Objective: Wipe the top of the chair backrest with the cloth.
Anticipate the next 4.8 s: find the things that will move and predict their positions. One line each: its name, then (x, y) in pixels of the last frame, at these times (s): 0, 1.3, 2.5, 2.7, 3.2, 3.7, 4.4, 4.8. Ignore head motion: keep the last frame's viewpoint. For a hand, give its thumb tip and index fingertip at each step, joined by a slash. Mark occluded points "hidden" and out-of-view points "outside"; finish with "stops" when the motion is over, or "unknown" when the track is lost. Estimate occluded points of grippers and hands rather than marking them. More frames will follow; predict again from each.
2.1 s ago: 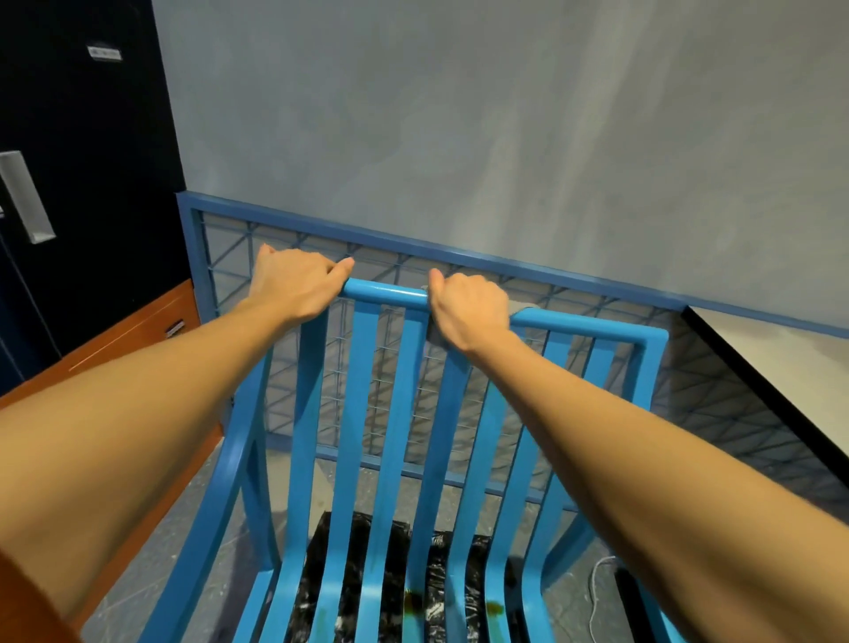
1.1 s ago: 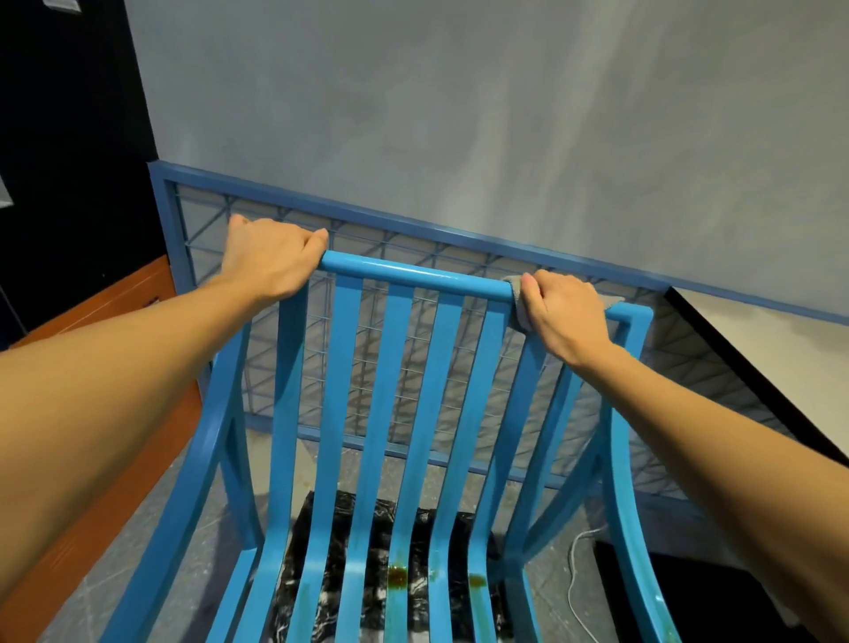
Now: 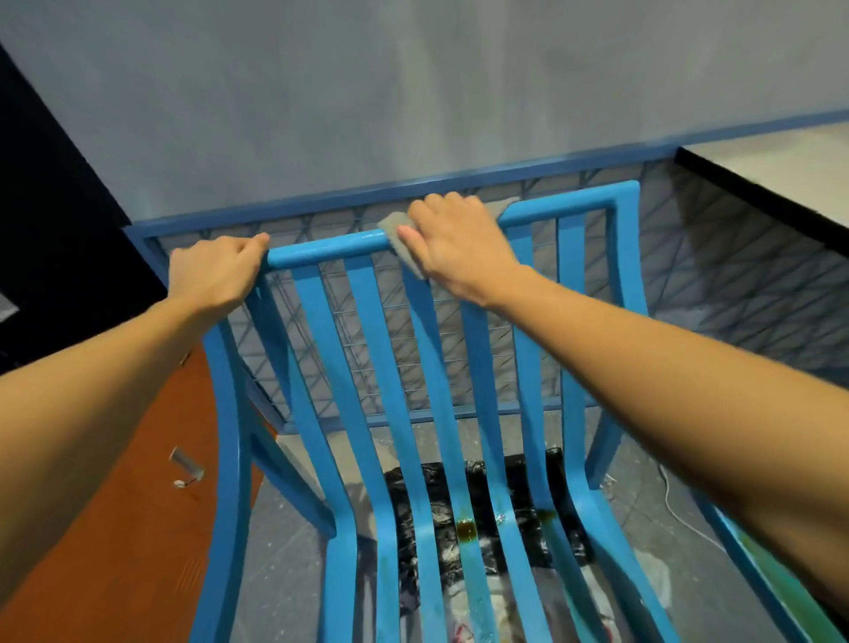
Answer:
small grey cleaning cloth: (422, 236) (288, 257) (490, 225) (555, 208) (634, 196) (607, 194) (614, 190) (606, 238)
left hand: (250, 239)/(250, 261) (207, 188)/(238, 204) (457, 197)/(443, 215) (525, 197)/(502, 207) (524, 188)/(518, 193) (538, 190)/(526, 188) (546, 187)/(528, 208) (597, 182)/(572, 197)
right hand: (403, 223)/(424, 224) (278, 271)/(289, 240) (461, 230)/(458, 206) (542, 214)/(543, 192) (544, 185)/(536, 175) (599, 181)/(585, 178) (631, 180)/(610, 197) (649, 194)/(615, 216)

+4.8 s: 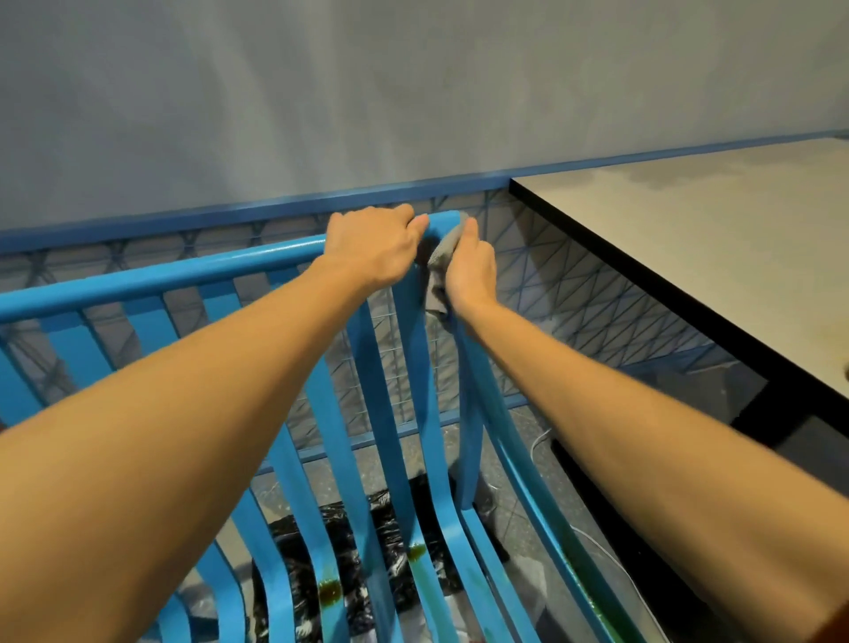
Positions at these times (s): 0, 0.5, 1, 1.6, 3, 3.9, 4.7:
small grey cleaning cloth: (442, 265) (445, 256) (446, 249) (451, 295) (446, 297) (452, 329) (466, 355)
left hand: (420, 211)/(402, 226) (425, 208)/(406, 226) (424, 208)/(405, 228) (423, 208)/(404, 228) (424, 211)/(406, 228) (422, 212)/(402, 237) (460, 275)/(415, 208)
right hand: (472, 224)/(449, 244) (468, 214)/(444, 231) (427, 240)/(442, 234) (434, 297)/(441, 286) (455, 261)/(446, 270) (453, 307)/(457, 294) (471, 350)/(480, 342)

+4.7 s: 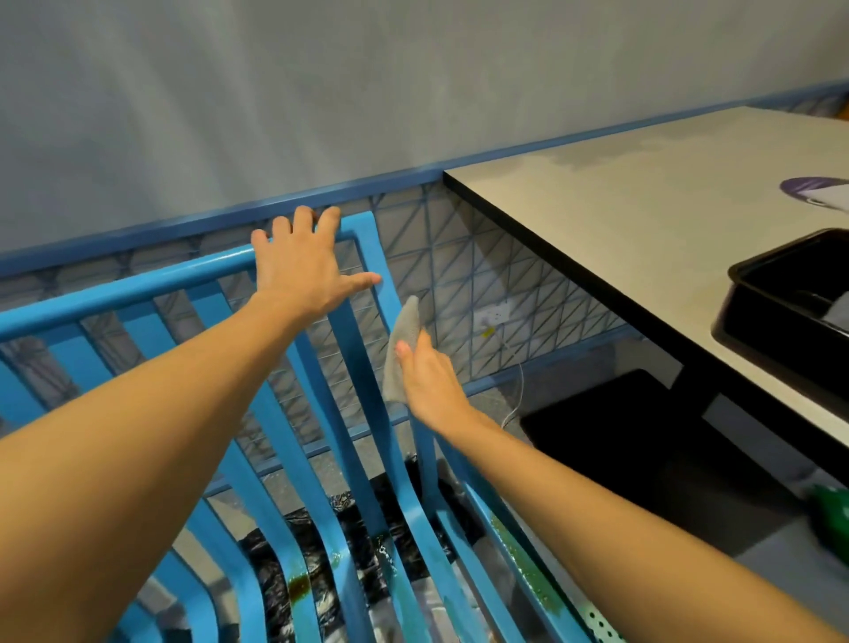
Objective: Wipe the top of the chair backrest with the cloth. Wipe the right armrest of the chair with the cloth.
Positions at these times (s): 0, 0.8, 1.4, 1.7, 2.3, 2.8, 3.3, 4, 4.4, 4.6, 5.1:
small grey cleaning cloth: (401, 347) (413, 388) (424, 405) (421, 394) (442, 450) (467, 460) (488, 531) (465, 465) (524, 574) (513, 558) (501, 529)
left hand: (383, 272)/(334, 211) (394, 299)/(389, 242) (407, 344)/(413, 298) (411, 360)/(422, 317) (444, 405)/(453, 379) (457, 426)/(456, 394) (457, 458)/(463, 415) (521, 506)/(507, 458) (589, 567)/(560, 600) (567, 552)/(558, 570) (562, 566)/(550, 537)
right hand: (403, 343)/(415, 333) (415, 410)/(444, 356) (443, 433)/(443, 388) (431, 448)/(441, 375) (461, 460)/(469, 427) (475, 515)/(483, 443) (515, 568)/(509, 475) outside outside outside outside

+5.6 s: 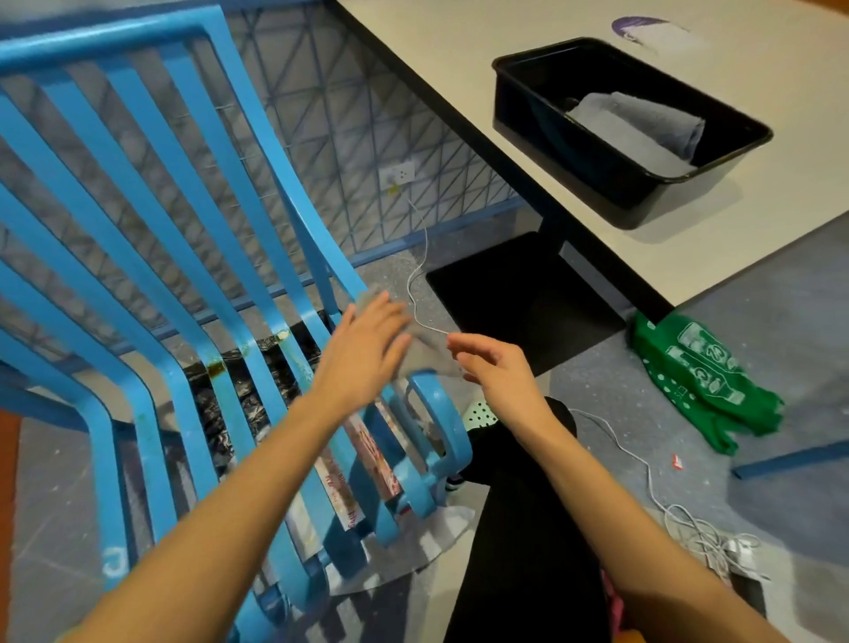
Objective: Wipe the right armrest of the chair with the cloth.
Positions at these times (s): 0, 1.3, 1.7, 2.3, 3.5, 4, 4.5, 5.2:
small grey cleaning cloth: (409, 345) (428, 370) (436, 375) (377, 327) (383, 353) (379, 324) (377, 327) (413, 375)
left hand: (411, 332)/(410, 317) (417, 338)/(407, 354) (458, 409)/(455, 404) (343, 355)/(353, 329) (367, 289)/(359, 254) (365, 283)/(361, 254) (365, 278)/(359, 255) (374, 294)/(359, 255)
right hand: (459, 355)/(441, 338) (436, 410)/(438, 416) (475, 393)/(462, 381) (386, 365)/(370, 302) (387, 368)/(389, 311) (372, 336)/(386, 324) (379, 344)/(391, 308) (410, 398)/(408, 354)

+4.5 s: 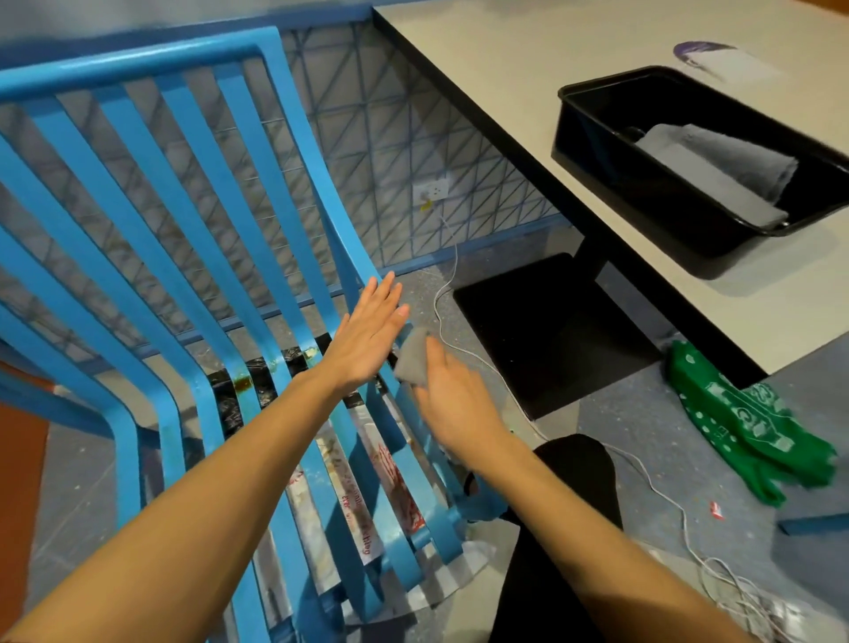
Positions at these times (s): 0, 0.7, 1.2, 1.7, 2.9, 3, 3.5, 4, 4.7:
small grey cleaning cloth: (414, 358) (456, 420) (417, 360) (405, 358) (479, 497) (473, 495) (482, 492) (412, 395) (447, 418)
left hand: (405, 307)/(398, 281) (413, 323)/(398, 281) (402, 304)/(397, 278) (398, 292)/(391, 271) (418, 333)/(412, 318) (418, 333)/(412, 314) (418, 333)/(412, 307) (398, 300)/(398, 275) (399, 314)/(392, 274)
right hand: (416, 377)/(429, 338) (455, 450)/(449, 394) (403, 365)/(426, 357) (392, 332)/(405, 326) (456, 499)/(466, 476) (439, 483)/(444, 468) (455, 488)/(462, 464) (386, 357)/(398, 359) (418, 414)/(439, 407)

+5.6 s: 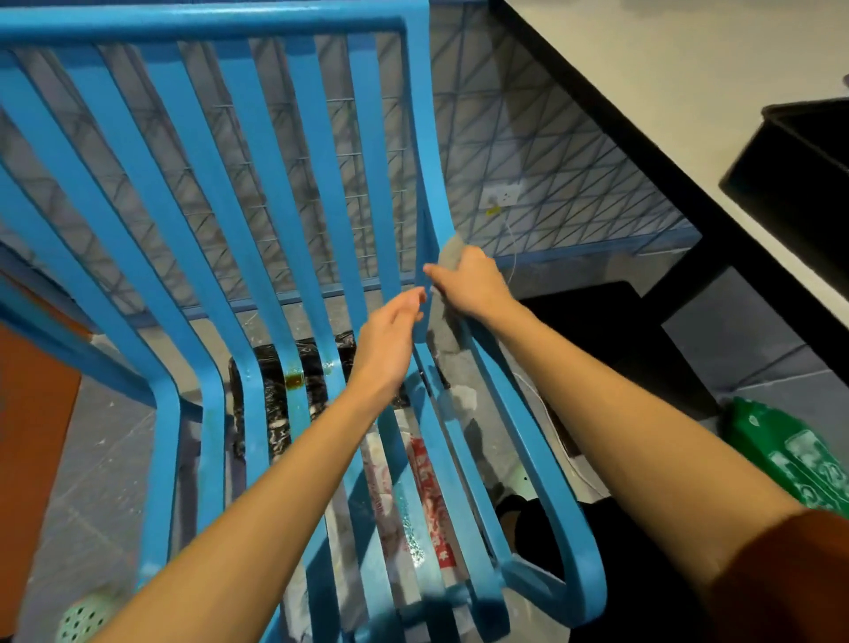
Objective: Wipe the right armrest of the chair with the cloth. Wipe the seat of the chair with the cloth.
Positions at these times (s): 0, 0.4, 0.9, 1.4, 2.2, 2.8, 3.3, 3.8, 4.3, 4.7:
small grey cleaning cloth: (451, 285) (457, 325) (505, 426) (384, 522) (445, 485) (446, 493) (429, 446) (412, 394) (398, 360) (399, 355)
left hand: (413, 292)/(428, 288) (403, 327)/(425, 334) (436, 472)/(466, 464) (397, 547)/(406, 572) (430, 582)/(447, 544) (340, 597)/(325, 545) (336, 550)/(293, 519) (319, 486)/(297, 463) (331, 496)/(305, 471) (314, 466)/(286, 445)
right hand: (422, 267)/(444, 270) (442, 293)/(454, 302) (463, 487)/(467, 417) (452, 621)/(449, 548) (449, 525)/(460, 465) (441, 533)/(461, 477) (414, 493)/(439, 437) (409, 423)/(421, 385) (395, 379)/(405, 348) (391, 378)/(404, 342)

